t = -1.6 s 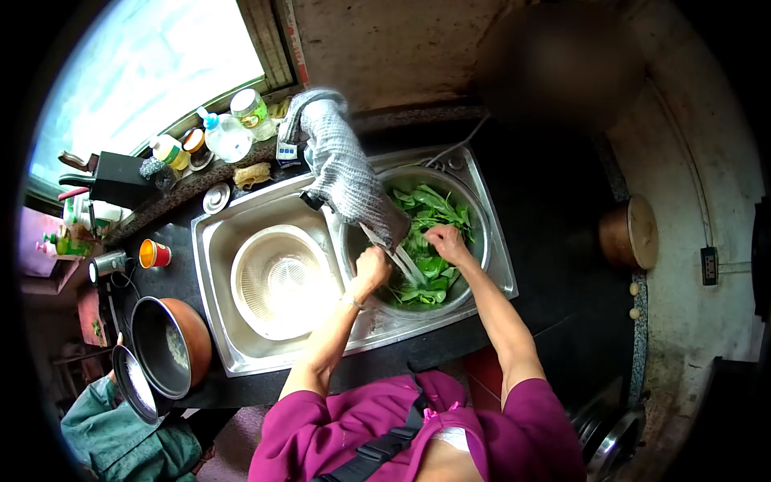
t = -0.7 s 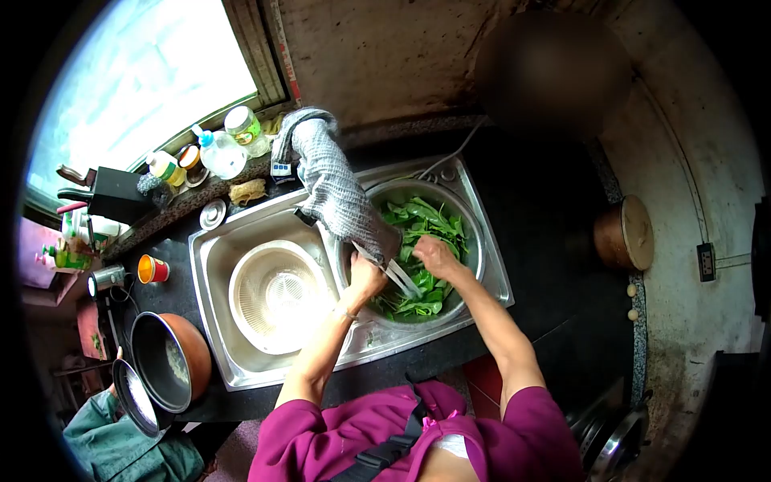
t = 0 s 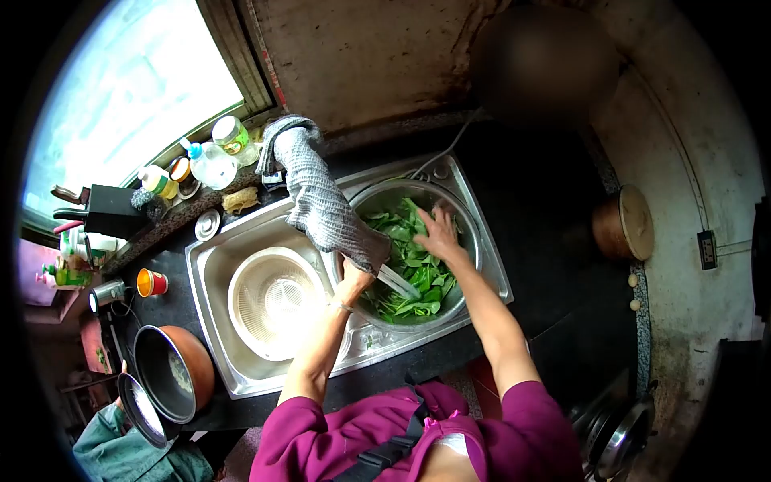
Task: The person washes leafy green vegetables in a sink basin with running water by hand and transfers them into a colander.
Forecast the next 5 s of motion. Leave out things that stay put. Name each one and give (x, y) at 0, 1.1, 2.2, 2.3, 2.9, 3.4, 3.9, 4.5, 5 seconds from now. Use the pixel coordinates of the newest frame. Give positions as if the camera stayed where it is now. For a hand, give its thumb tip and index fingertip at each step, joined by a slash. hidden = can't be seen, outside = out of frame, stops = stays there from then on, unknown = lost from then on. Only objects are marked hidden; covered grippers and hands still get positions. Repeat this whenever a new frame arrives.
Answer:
pile of leafy green vegetables: (410, 265) (413, 267) (414, 269) (408, 271) (406, 267) (411, 263) (414, 256) stops
left hand: (382, 260)/(370, 238) (384, 263)/(377, 240) (388, 267)/(384, 245) (382, 263)/(379, 244) (380, 263)/(375, 248) (387, 301)/(383, 273) (384, 274)/(382, 267) (384, 289)/(384, 285) (391, 293)/(389, 278)
right hand: (415, 243)/(415, 223) (414, 247)/(401, 225) (407, 266)/(403, 242) (413, 261)/(405, 243) (425, 258)/(416, 239) (437, 262)/(428, 242) (420, 277)/(420, 268) (423, 272)/(423, 264) (426, 276)/(419, 257)

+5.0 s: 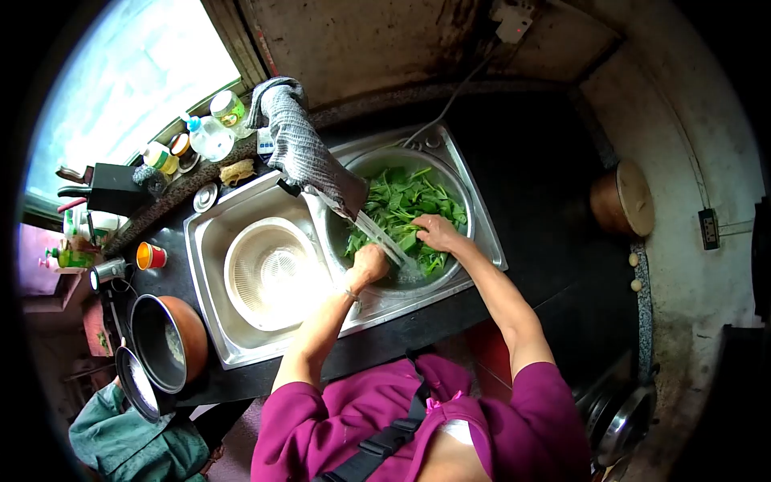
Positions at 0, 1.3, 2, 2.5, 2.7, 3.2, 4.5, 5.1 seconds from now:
pile of leafy green vegetables: (407, 217) (410, 219) (410, 220) (410, 220) (407, 223) (406, 228) (405, 229) (402, 244)
left hand: (383, 261)/(381, 245) (380, 246)/(379, 223) (379, 266)/(381, 227) (388, 237)/(381, 216) (380, 219)/(372, 203) (374, 222)/(369, 208) (374, 228)/(375, 204) (375, 224)/(370, 199)
right hand: (417, 243)/(411, 223) (416, 249)/(407, 224) (431, 264)/(427, 258) (407, 242)/(406, 219) (419, 221)/(416, 194) (417, 211)/(418, 195) (393, 199)/(383, 176) (398, 198)/(388, 169)

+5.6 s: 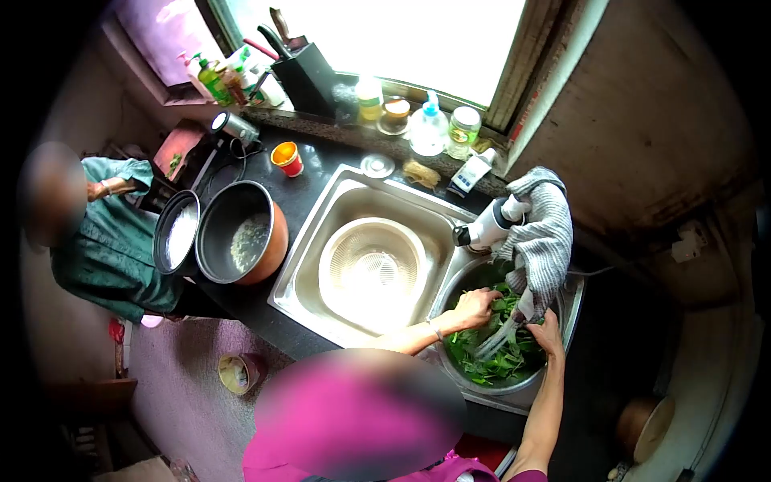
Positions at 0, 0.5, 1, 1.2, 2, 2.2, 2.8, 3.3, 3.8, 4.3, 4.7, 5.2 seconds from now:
pile of leafy green vegetables: (496, 340) (496, 334) (493, 333) (487, 337) (494, 339) (505, 343) (509, 337) (507, 342) (509, 338) (519, 325) stops
left hand: (487, 311)/(498, 297) (479, 315)/(487, 305) (479, 326)/(481, 320) (484, 314)/(484, 305) (495, 315)/(491, 310) (478, 325)/(488, 308) (471, 335)/(483, 311) (474, 322)/(495, 296) (488, 328)/(502, 304) (465, 347)/(500, 315) (470, 330)/(498, 308) (471, 380)/(479, 358)
right hand: (527, 323)/(531, 300) (514, 327)/(522, 312) (507, 338)/(515, 322) (515, 330)/(520, 321) (518, 329)/(523, 313) (519, 329)/(528, 306) (524, 325)/(533, 304) (514, 321)/(518, 302) (512, 324)/(518, 311) (486, 361)/(490, 342) (503, 350)/(501, 330) (500, 366)/(511, 352)

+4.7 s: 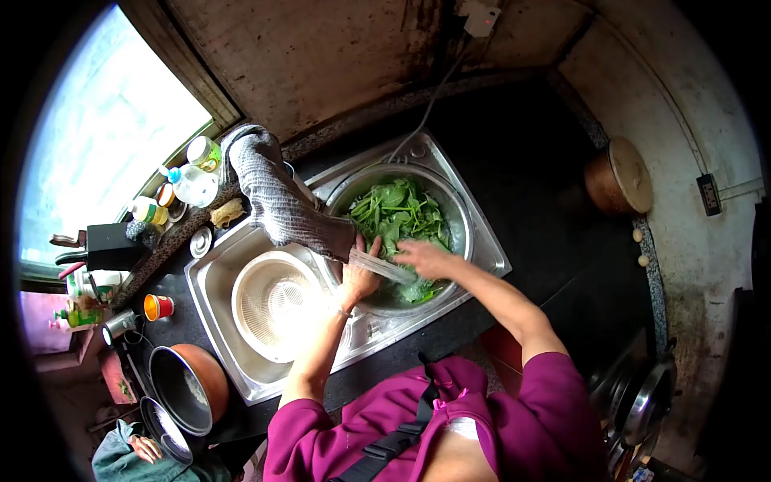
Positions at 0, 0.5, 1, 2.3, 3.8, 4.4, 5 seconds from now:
pile of leafy green vegetables: (400, 231) (398, 234) (399, 234) (399, 242) (391, 244) (380, 259) (380, 259)
left hand: (377, 271)/(374, 234) (415, 306)/(404, 284) (384, 279)/(378, 270) (382, 266)/(376, 242) (273, 220)/(280, 216) (266, 218)/(278, 215) (257, 211)/(279, 219)
right hand: (417, 256)/(398, 244) (428, 271)/(424, 251) (421, 259)/(417, 246) (418, 262)/(411, 226) (420, 263)/(406, 253) (276, 190)/(264, 158) (276, 197)/(269, 161)

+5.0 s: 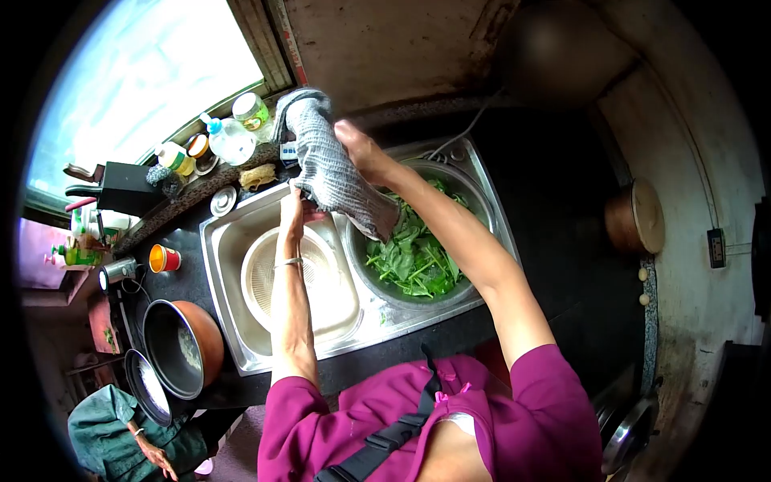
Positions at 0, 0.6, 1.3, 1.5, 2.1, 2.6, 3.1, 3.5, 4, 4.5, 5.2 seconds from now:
pile of leafy green vegetables: (416, 247) (422, 241) (435, 246) (431, 240) (428, 246) (430, 247) (425, 242) (430, 241) (424, 266) stops
handful of leafy greens: hidden hidden hidden hidden hidden hidden hidden hidden (424, 200) (441, 221) (403, 237)
left hand: (294, 179)/(312, 192) (328, 222)/(338, 223) (411, 234)/(410, 220) (399, 231)/(399, 204) (392, 221)/(388, 214) (402, 229)/(405, 211) (391, 230)/(396, 216) (401, 221)/(397, 192) (420, 210)/(412, 184) (464, 253)/(433, 200) (404, 245)/(396, 232)
right hand: (324, 168)/(324, 131) (436, 244)/(426, 223) (448, 216)/(437, 204) (438, 209)/(430, 182) (434, 217)/(431, 201) (425, 218)/(422, 206) (438, 224)/(426, 213) (437, 217)/(421, 182) (432, 208)/(427, 184) (439, 224)/(439, 201) (448, 240)/(440, 222)

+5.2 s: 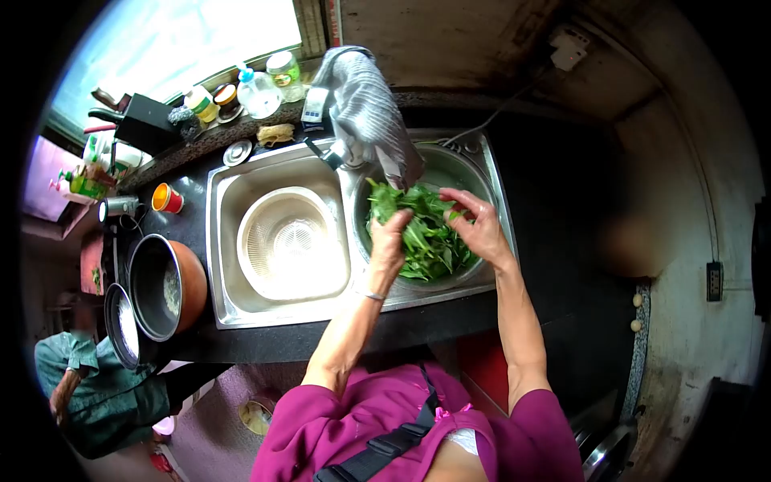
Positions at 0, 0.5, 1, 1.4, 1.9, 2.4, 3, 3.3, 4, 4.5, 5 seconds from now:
pile of leafy green vegetables: (431, 247) (431, 247) (411, 229) (418, 230) (433, 226) (433, 240) (429, 233) (427, 239) stops
handful of leafy greens: (407, 207) (293, 207) (280, 247) (293, 255) stops
handful of leafy greens: hidden hidden hidden hidden hidden hidden (421, 198) (418, 200) (422, 186) (434, 158) (424, 183)
left hand: (407, 212)/(402, 200) (266, 201)/(276, 189) (275, 237)/(268, 227) (277, 245)/(267, 227) (388, 242)/(378, 193) (401, 227)/(405, 203) (410, 220)/(402, 192) (410, 212)/(409, 194) (414, 199)/(407, 182) (443, 174)/(428, 147) (412, 187)/(407, 170)
right hand: (451, 211)/(446, 191) (418, 218)/(415, 212) (390, 226)/(386, 192) (399, 229)/(393, 212) (408, 222)/(405, 203) (428, 219)/(425, 197) (440, 206)/(435, 186) (430, 214)/(431, 196) (432, 202)/(432, 181) (434, 176)/(435, 152) (445, 195)/(441, 173)

